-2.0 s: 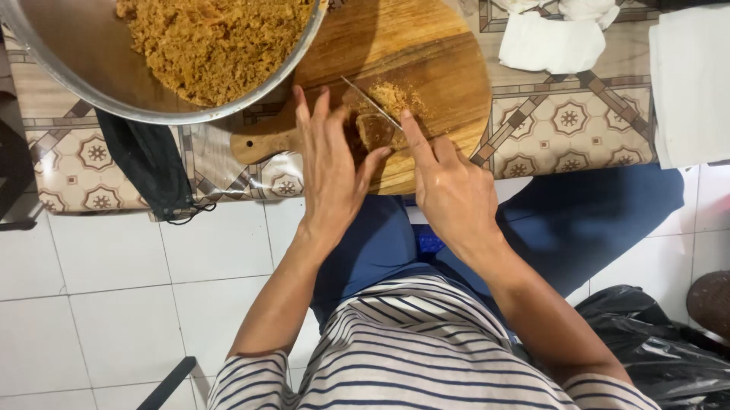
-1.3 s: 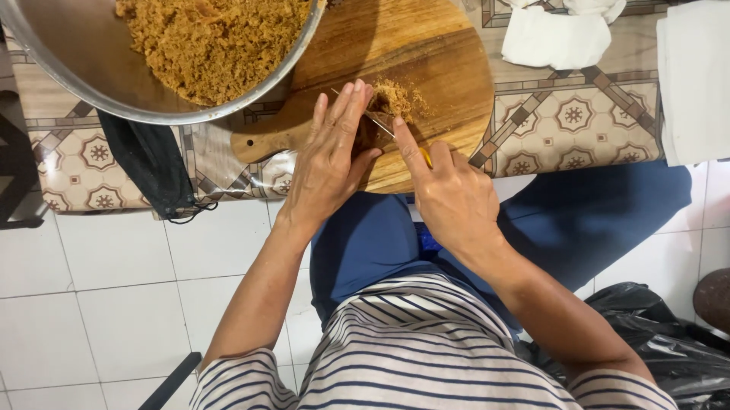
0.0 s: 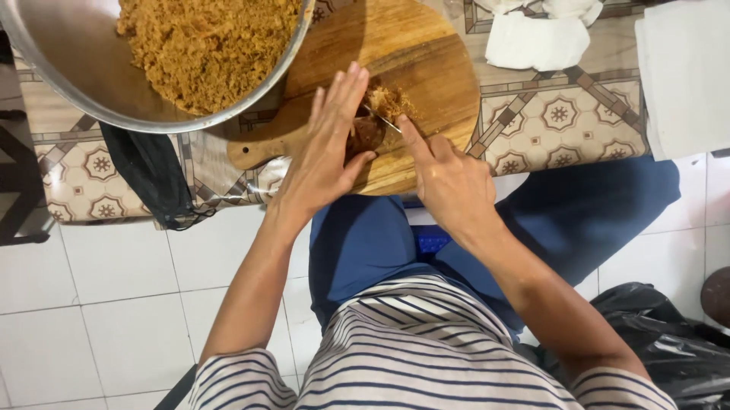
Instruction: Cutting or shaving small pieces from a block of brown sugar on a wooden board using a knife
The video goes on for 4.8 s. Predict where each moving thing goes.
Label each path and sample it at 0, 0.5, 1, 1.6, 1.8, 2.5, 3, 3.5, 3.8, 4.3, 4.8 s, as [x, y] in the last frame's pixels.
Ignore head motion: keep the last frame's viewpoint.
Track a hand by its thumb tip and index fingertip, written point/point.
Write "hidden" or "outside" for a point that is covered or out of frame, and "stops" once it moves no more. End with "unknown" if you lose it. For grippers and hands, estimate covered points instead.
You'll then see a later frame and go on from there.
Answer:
left hand: [379, 149]/[361, 78] [367, 152]/[351, 74] [369, 154]/[352, 69] [368, 151]/[340, 88] [367, 153]/[347, 82] [368, 151]/[342, 88] [365, 153]/[346, 70] [371, 152]/[339, 74] [371, 157]/[347, 67] [354, 149]/[335, 67] [355, 147]/[342, 85]

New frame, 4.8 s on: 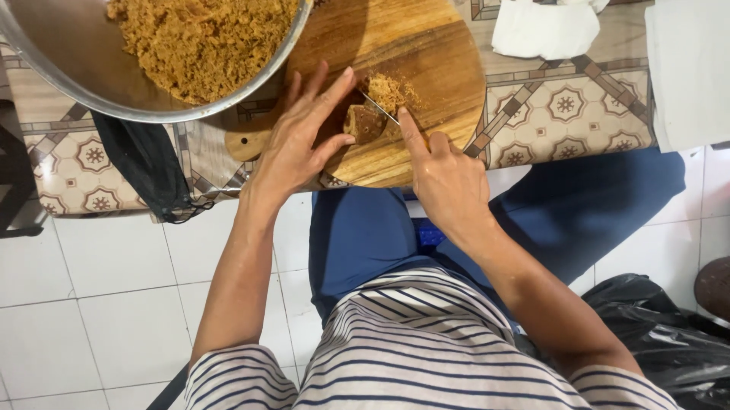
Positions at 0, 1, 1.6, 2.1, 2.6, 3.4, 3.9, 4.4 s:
block of brown sugar: [364, 123] [370, 121] [375, 124] [372, 127] [377, 120] stops
left hand: [357, 138]/[345, 73] [365, 143]/[377, 67] [370, 142]/[375, 75] [386, 145]/[370, 78] [390, 139]/[367, 67] [385, 146]/[362, 59] [379, 144]/[357, 58] [378, 147]/[365, 59]
right hand: [427, 157]/[404, 111] [436, 154]/[406, 109] [431, 150]/[412, 107] [422, 153]/[400, 113] [437, 147]/[414, 105] [439, 150]/[417, 109] [443, 156]/[411, 110] [438, 148]/[414, 107]

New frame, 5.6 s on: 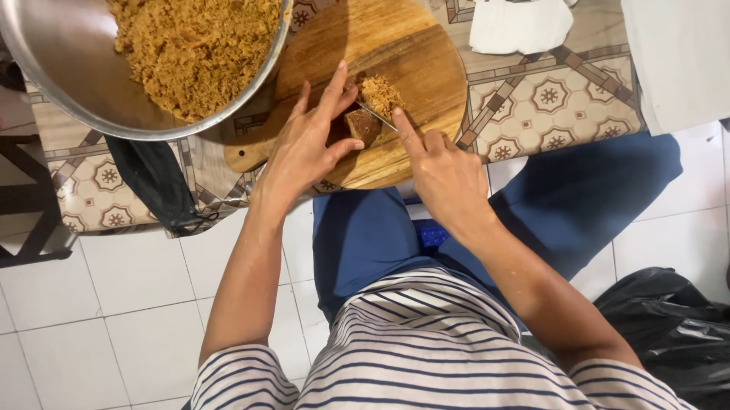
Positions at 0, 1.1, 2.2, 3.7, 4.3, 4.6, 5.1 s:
knife with yellow handle: [394, 128] [382, 172] [392, 168] [412, 148] [409, 162] [407, 153] [412, 148]
block of brown sugar: [363, 126] [338, 91] [339, 105] [371, 146] [372, 151] [371, 144] [375, 144]
left hand: [367, 148]/[342, 60] [363, 111]/[279, 49] [365, 131]/[291, 63] [396, 159]/[365, 99] [388, 171]/[362, 113] [390, 163]/[356, 98] [393, 163]/[367, 99]
right hand: [429, 157]/[400, 112] [383, 180]/[400, 183] [398, 178]/[416, 183] [420, 161]/[433, 159] [412, 173]/[435, 179] [414, 165]/[435, 169] [415, 163]/[440, 164]

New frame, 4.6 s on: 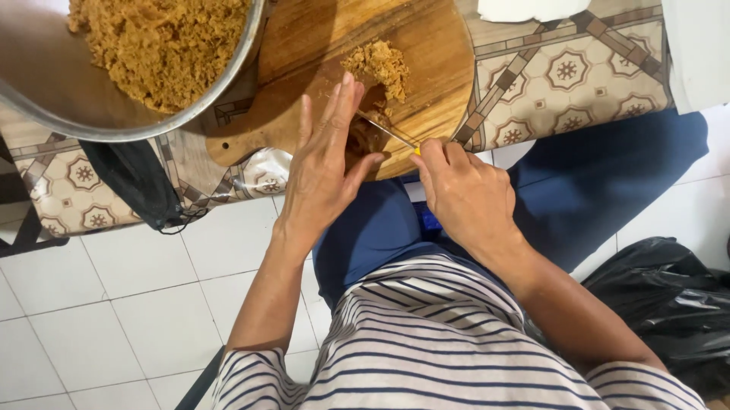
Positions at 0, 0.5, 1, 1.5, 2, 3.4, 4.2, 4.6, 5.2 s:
knife with yellow handle: [406, 142] [412, 137] [405, 136] [410, 136] [403, 140] [407, 136] [403, 136] [419, 141] [436, 142]
left hand: [387, 154]/[346, 85] [391, 154]/[358, 85] [385, 158]/[346, 75] [377, 158]/[359, 79] [385, 154]/[345, 78] [393, 161]/[360, 70] [382, 155]/[346, 68] [390, 156]/[355, 79] [383, 157]/[375, 88]
right hand: [414, 156]/[436, 160] [414, 153]/[442, 153] [411, 151]/[435, 153] [412, 150]/[441, 152] [408, 153]/[433, 157] [411, 149]/[438, 153] [409, 151]/[435, 149] [420, 162]/[452, 151] [663, 135]/[636, 94]

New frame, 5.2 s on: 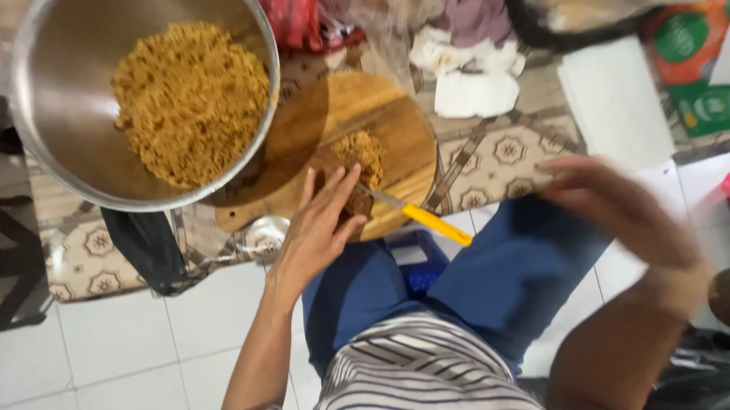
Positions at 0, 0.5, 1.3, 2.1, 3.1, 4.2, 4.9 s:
knife with yellow handle: [406, 208] [406, 208] [390, 208] [390, 200] [383, 208] [376, 212] [381, 200]
left hand: [365, 219]/[357, 167] [369, 214]/[352, 160] [368, 217]/[346, 169] [367, 219]/[338, 158] [362, 222]/[336, 163] [356, 213]/[328, 166] [366, 217]/[331, 150]
right hand: [573, 197]/[549, 169] [509, 185]/[497, 177] [401, 223]/[411, 214] [404, 214]/[420, 215] [391, 221]/[408, 222] [383, 224]/[403, 224] [390, 213]/[413, 216]

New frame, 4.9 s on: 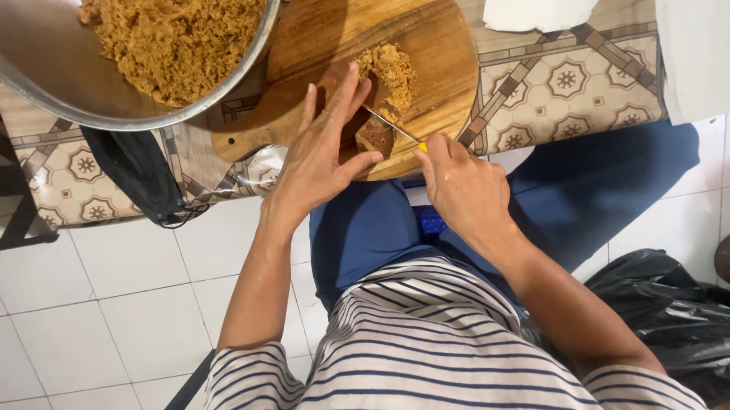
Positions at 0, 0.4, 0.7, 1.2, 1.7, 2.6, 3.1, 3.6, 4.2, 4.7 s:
knife with yellow handle: [411, 138] [403, 151] [408, 147] [407, 150] [409, 149] [406, 152] [408, 145] [406, 153] [410, 141] [405, 151]
left hand: [389, 157]/[352, 68] [380, 153]/[348, 93] [382, 154]/[350, 76] [384, 150]/[354, 93] [387, 153]/[355, 77] [380, 160]/[353, 89] [384, 155]/[356, 69] [380, 164]/[356, 90] [384, 157]/[362, 72] [380, 152]/[355, 94]
right hand: [417, 153]/[443, 159] [407, 167]/[433, 168] [413, 160]/[437, 164] [410, 164]/[437, 169] [413, 163]/[436, 163] [408, 166]/[435, 169] [411, 158]/[438, 163] [408, 168]/[433, 170] [414, 156]/[439, 158] [407, 163]/[434, 167]

